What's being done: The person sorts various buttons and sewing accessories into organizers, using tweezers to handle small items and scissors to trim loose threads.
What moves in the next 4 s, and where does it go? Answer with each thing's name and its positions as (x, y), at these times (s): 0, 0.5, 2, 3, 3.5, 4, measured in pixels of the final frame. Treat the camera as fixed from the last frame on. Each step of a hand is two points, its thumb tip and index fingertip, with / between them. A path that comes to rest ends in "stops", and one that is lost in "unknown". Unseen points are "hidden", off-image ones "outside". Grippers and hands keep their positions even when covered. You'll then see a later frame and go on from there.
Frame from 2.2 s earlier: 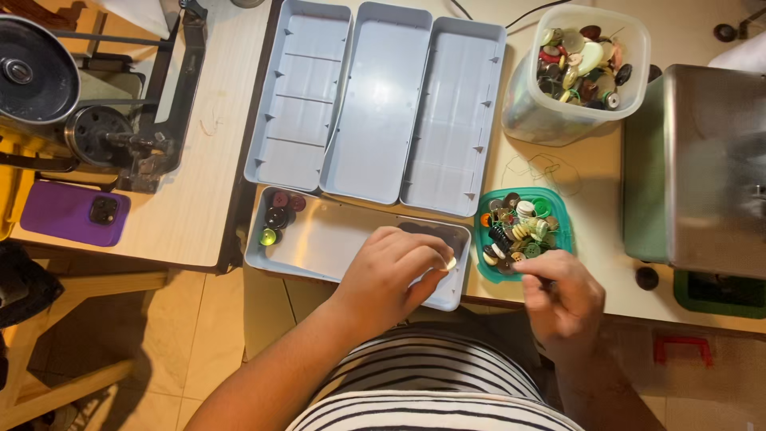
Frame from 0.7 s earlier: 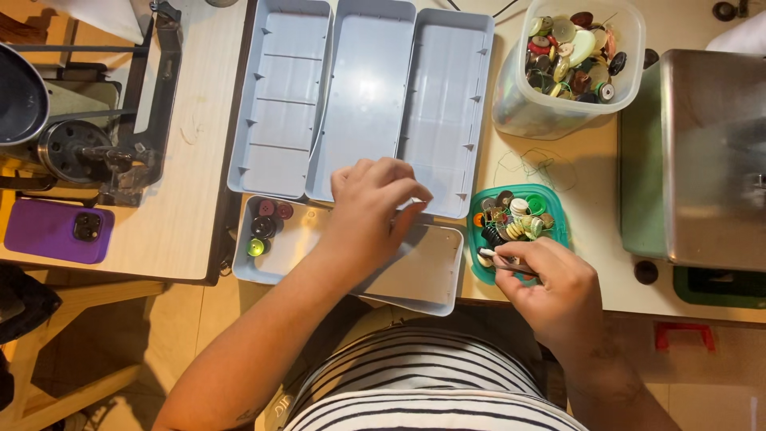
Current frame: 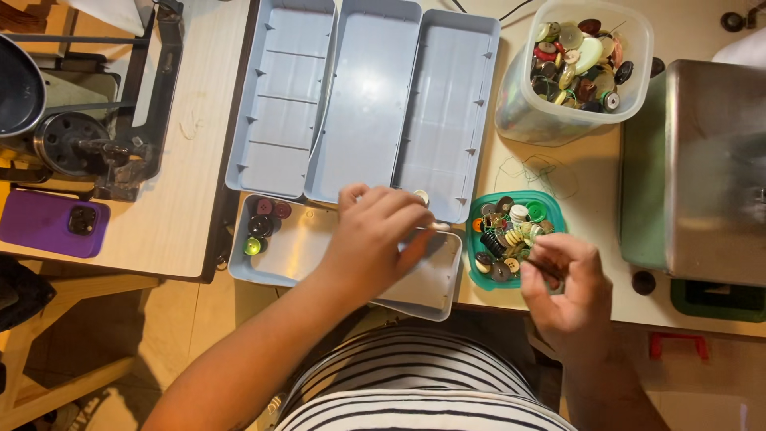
metal tweezers: (545, 268) (572, 242) (572, 206) (579, 200) (566, 207) (579, 229)
threaded bunch of cream buttons: (518, 214) (518, 214) (518, 214) (533, 217) (535, 223) (539, 220)
small white button: (439, 226) hidden hidden (418, 207) stops
left hand: (429, 228)/(428, 226) (404, 175)/(409, 186) (505, 241)/(507, 198) (496, 263)/(499, 254) (479, 280)/(500, 273) (513, 227)/(516, 209)
right hand: (526, 267)/(542, 241) (552, 238)/(550, 228) (551, 209)/(545, 215) (568, 220)/(561, 210) (557, 228)/(551, 211) (557, 239)/(561, 219)

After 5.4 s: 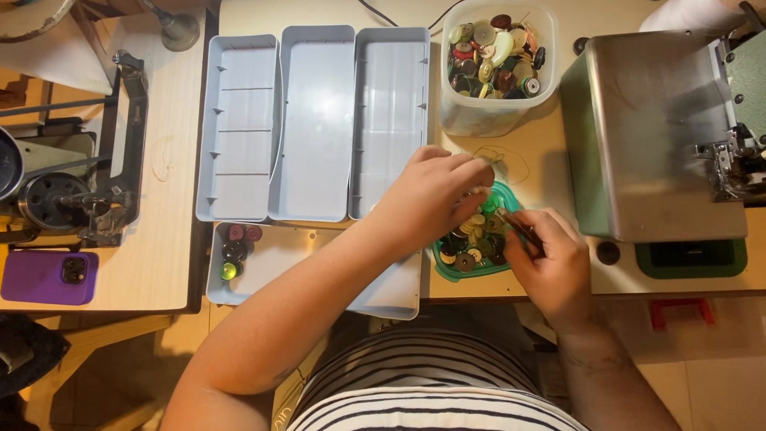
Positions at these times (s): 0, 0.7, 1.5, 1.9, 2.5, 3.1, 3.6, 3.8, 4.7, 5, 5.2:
metal tweezers: (522, 230) (513, 201) (527, 205) (488, 223) (449, 240) (462, 230) (438, 234) (436, 234) (421, 237) (413, 248) (414, 263)
threaded bunch of cream buttons: (481, 194) (467, 192) (440, 178) (443, 207) (431, 218) (418, 237) (398, 262) (396, 259) (365, 271) (364, 277) (353, 275)
left hand: (480, 196)/(480, 185) (474, 200)/(473, 182) (448, 182)/(451, 164) (441, 201)/(442, 185) (437, 215)/(439, 200) (426, 248)/(430, 225) (405, 264)/(408, 263) (399, 268)/(405, 264) (370, 257)/(379, 253) (369, 264)/(378, 260) (360, 263)/(370, 257)
right hand: (509, 232)/(509, 221) (483, 208)/(494, 191) (504, 212)/(508, 191) (455, 232)/(460, 210) (444, 234)/(440, 234) (436, 237)/(438, 236) (419, 247)/(419, 246) (416, 243)/(412, 243) (402, 253)/(394, 240) (407, 268)/(399, 237) (408, 266)/(396, 244)

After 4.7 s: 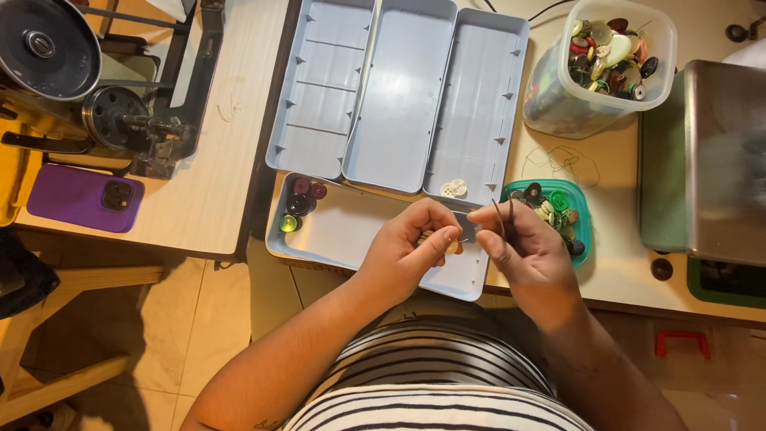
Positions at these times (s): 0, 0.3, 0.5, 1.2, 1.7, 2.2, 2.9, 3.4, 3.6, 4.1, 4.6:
metal tweezers: (505, 219) (499, 227) (503, 241) (463, 259) (460, 258) (466, 252) (474, 263) (469, 268) (464, 266) (461, 266) (453, 252)
threaded bunch of cream buttons: (443, 243) (442, 248) (432, 244) (422, 250) (423, 252) (426, 251) (426, 263) (430, 265) (430, 264) (432, 263) (441, 259)
left hand: (453, 229)/(461, 227) (453, 235)/(460, 233) (445, 233)/(453, 229) (435, 242)/(437, 238) (434, 244)/(440, 239) (447, 248)/(442, 247) (445, 259)/(448, 257) (447, 259)/(448, 259) (448, 262)/(446, 261) (443, 259)/(445, 257) (440, 253)/(439, 253)
right hand: (482, 231)/(473, 218) (490, 246)/(487, 214) (495, 244)/(486, 220) (479, 274)/(460, 255) (480, 276)/(453, 263) (475, 263)/(452, 259) (491, 268)/(475, 248) (484, 277)/(459, 257) (477, 279)/(454, 257) (472, 276)/(458, 261) (466, 260)/(448, 241)

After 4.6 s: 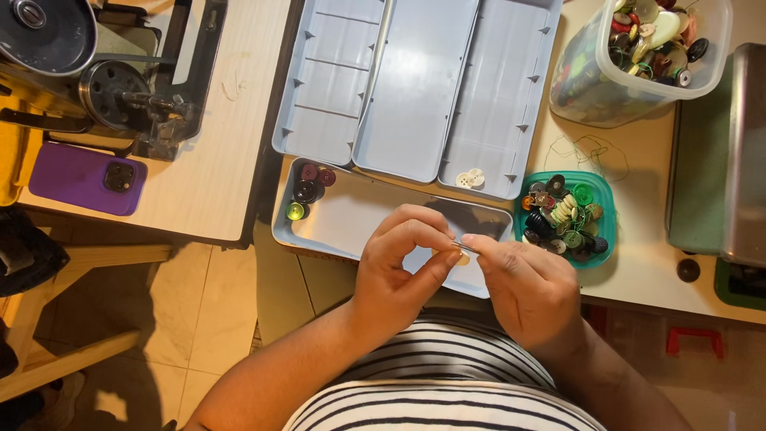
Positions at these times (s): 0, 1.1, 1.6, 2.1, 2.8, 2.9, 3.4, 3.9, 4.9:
metal tweezers: (469, 248) (475, 239) (484, 245) (495, 241) (483, 238) (484, 238) (479, 242) (478, 234) (460, 251)
threaded bunch of cream buttons: (457, 256) (436, 242) (430, 239) (446, 240) (447, 247) (443, 250) (438, 258) (438, 245) (425, 243)
left hand: (456, 250)/(456, 250) (444, 243)/(443, 245) (450, 234)/(445, 239) (437, 228)/(445, 236) (439, 229)/(439, 251) (437, 226)/(439, 251) (441, 226)/(432, 252) (430, 227)/(428, 235) (424, 247)/(435, 251)
right hand: (483, 257)/(465, 236) (483, 253)/(465, 252) (450, 259)/(455, 224) (465, 243)/(463, 238) (463, 267)/(457, 269) (466, 258)/(460, 266) (444, 246)/(450, 276) (454, 253)/(452, 257) (478, 252)/(461, 238)

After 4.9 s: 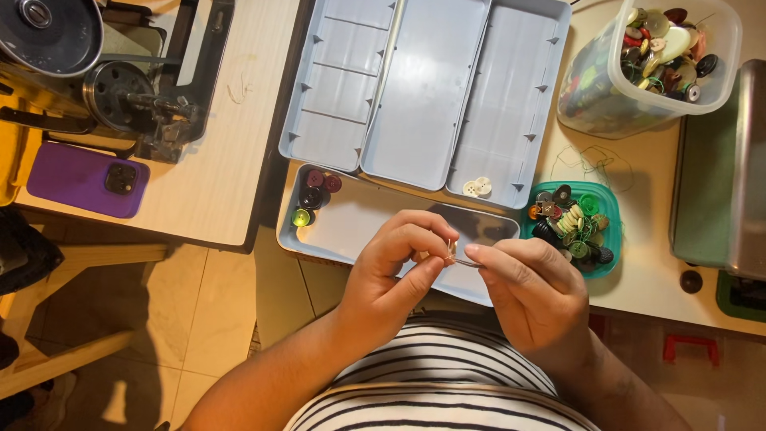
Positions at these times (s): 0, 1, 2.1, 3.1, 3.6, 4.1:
metal tweezers: (472, 262) (463, 265) (463, 244) (467, 259) (469, 242) (470, 226)
threaded bunch of cream buttons: (438, 255) (433, 261) (434, 239) hidden hidden hidden
left hand: (436, 258)/(448, 263) (439, 262)/(454, 266) (437, 238)/(442, 257) (453, 239)/(444, 251) unknown
right hand: (490, 264)/(473, 249) (479, 279)/(458, 265) (478, 259)/(455, 238) (467, 235)/(459, 232) unknown

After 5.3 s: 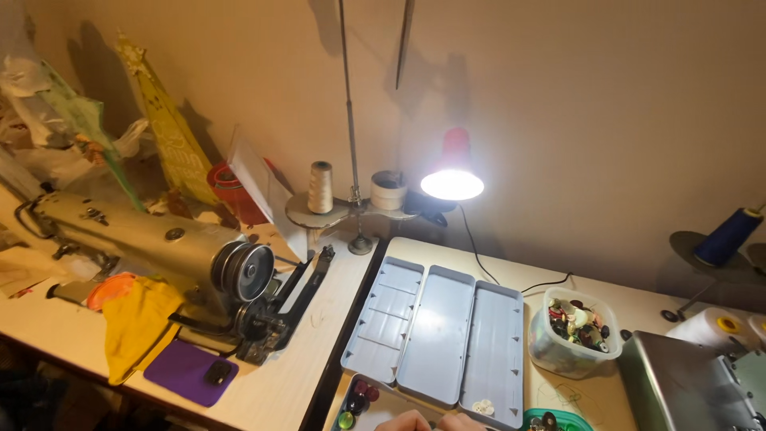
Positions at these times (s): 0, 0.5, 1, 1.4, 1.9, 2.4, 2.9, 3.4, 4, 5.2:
large steel scissors: (405, 41) (405, 41) (405, 41) (405, 41) outside outside outside (423, 168) (450, 354) outside
threaded bunch of cream buttons: hidden hidden hidden hidden hidden (392, 130) (383, 159) hidden hidden hidden

